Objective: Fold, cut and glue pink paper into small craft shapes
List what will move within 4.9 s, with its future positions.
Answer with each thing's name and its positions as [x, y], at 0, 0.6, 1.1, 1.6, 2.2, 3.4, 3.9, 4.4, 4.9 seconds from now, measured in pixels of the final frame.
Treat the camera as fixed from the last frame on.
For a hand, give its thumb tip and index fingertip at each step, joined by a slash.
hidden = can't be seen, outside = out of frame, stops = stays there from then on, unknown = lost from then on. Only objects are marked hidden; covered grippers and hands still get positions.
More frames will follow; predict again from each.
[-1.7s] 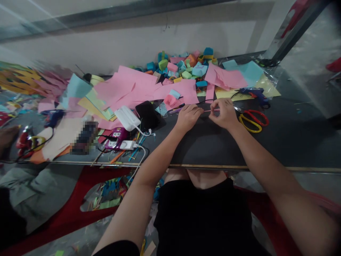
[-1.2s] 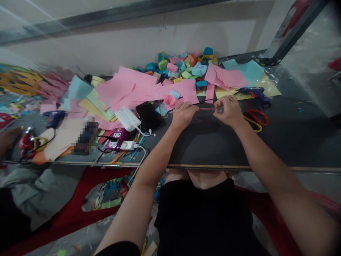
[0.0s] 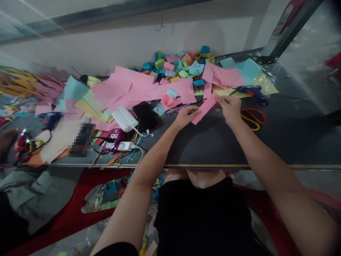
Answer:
pink paper sheet with fold creases: [205, 108] [202, 110] [196, 113] [195, 109] [199, 114] [204, 112] [202, 110] [203, 109] [203, 113]
left hand: [201, 111]/[202, 110] [201, 110]/[202, 113] [194, 107]/[198, 110] [193, 103]/[202, 105] [198, 106]/[205, 113] [202, 110]/[201, 118] [195, 111]/[198, 114] [198, 110]/[201, 110] [201, 113]/[204, 112]
right hand: [216, 95]/[215, 100] [211, 98]/[211, 100] [198, 118]/[195, 119] [197, 118]/[195, 120] [202, 111]/[197, 109] [205, 105]/[204, 107] [204, 105]/[205, 104] [203, 110]/[206, 105] [204, 114]/[211, 108]

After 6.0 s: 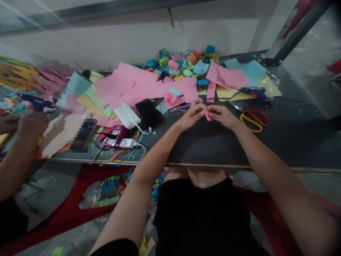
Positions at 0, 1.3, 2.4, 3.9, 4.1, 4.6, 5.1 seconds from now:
pink paper sheet with fold creases: [208, 114] [209, 113] [203, 108] [209, 111] [209, 114] [207, 112] [203, 107]
left hand: [204, 111]/[205, 112] [206, 112]/[207, 114] [199, 107]/[198, 99] [201, 111]/[204, 111] [202, 113]/[204, 114] [201, 111]/[203, 113] [194, 106]/[197, 106]
right hand: [207, 114]/[205, 114] [212, 114]/[217, 111] [202, 113]/[205, 118] [209, 112]/[211, 108] [208, 115]/[209, 112] [211, 115]/[215, 111] [218, 111]/[220, 106]

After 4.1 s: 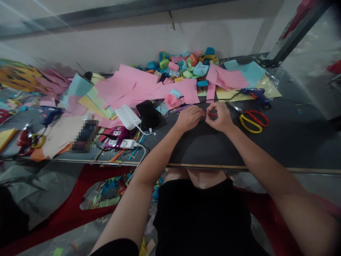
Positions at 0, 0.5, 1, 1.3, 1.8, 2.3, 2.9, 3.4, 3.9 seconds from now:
pink paper sheet with fold creases: [208, 114] [207, 113] [203, 108] [205, 111] [206, 113] [202, 108] [205, 112] [204, 110] [201, 111]
left hand: [201, 114]/[204, 115] [200, 112]/[203, 113] [194, 107]/[196, 107] [198, 110]/[199, 110] [200, 111]/[201, 112] [194, 106]/[195, 108] [198, 110]/[200, 111] [195, 108]/[197, 109] [196, 108]/[197, 106]
right hand: [208, 116]/[208, 112] [211, 116]/[214, 112] [217, 112]/[220, 107] [210, 114]/[215, 108] [210, 116]/[215, 110] [214, 111]/[219, 105] [211, 114]/[214, 109] [212, 113]/[214, 109] [216, 108]/[218, 103]

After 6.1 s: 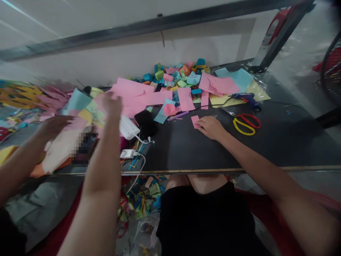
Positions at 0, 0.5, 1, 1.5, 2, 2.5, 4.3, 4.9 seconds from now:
pink paper sheet with fold creases: [196, 122] [197, 123] [195, 123] [200, 120] [207, 112] [202, 119] [202, 114] [200, 118]
left hand: [131, 98]/[128, 91] [201, 129]/[201, 116] [199, 133]/[199, 108] [201, 121]/[197, 107] [207, 122]/[202, 109] [205, 122]/[197, 107] [194, 111]/[198, 114] [200, 117]/[201, 111]
right hand: [197, 126]/[195, 125] [206, 119]/[203, 116] [200, 124]/[194, 121] [202, 113]/[203, 118] [208, 107]/[209, 111] [201, 113]/[205, 117] [207, 109]/[208, 112] [204, 112]/[206, 116]

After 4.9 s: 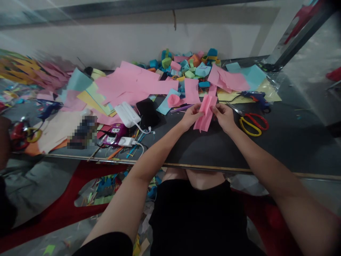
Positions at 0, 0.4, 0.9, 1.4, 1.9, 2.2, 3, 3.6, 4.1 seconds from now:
pink paper sheet with fold creases: [206, 113] [204, 115] [201, 105] [199, 112] [200, 120] stops
left hand: [206, 112]/[207, 105] [204, 110]/[205, 113] [193, 98]/[191, 104] [193, 104]/[191, 108] [198, 120]/[203, 116] [197, 122]/[203, 118] [201, 129]/[204, 115] stops
right hand: [211, 107]/[213, 111] [208, 114]/[204, 107] [215, 108]/[212, 108] [209, 123]/[207, 126] [206, 122]/[207, 125] [204, 121]/[204, 122] stops

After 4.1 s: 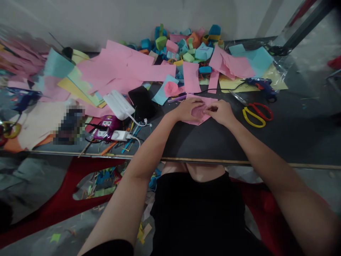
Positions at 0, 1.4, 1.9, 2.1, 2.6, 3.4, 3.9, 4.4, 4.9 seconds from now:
pink paper sheet with fold creases: [200, 110] [201, 110] [200, 110] [201, 110] [202, 109] [204, 107] [208, 108] [217, 96] [215, 96]
left hand: [200, 122]/[203, 105] [201, 124]/[204, 105] [201, 124]/[205, 105] [201, 124]/[205, 105] [201, 123]/[206, 104] [195, 122]/[204, 102] [196, 117]/[198, 90] [207, 99]/[201, 96] [207, 100]/[200, 100]
right hand: [203, 111]/[203, 111] [204, 111]/[204, 112] [203, 111]/[204, 112] [203, 112]/[204, 112] [204, 113]/[220, 91] [209, 109]/[209, 108] [211, 106]/[218, 94] [222, 90]/[221, 90] [220, 91]/[218, 89]

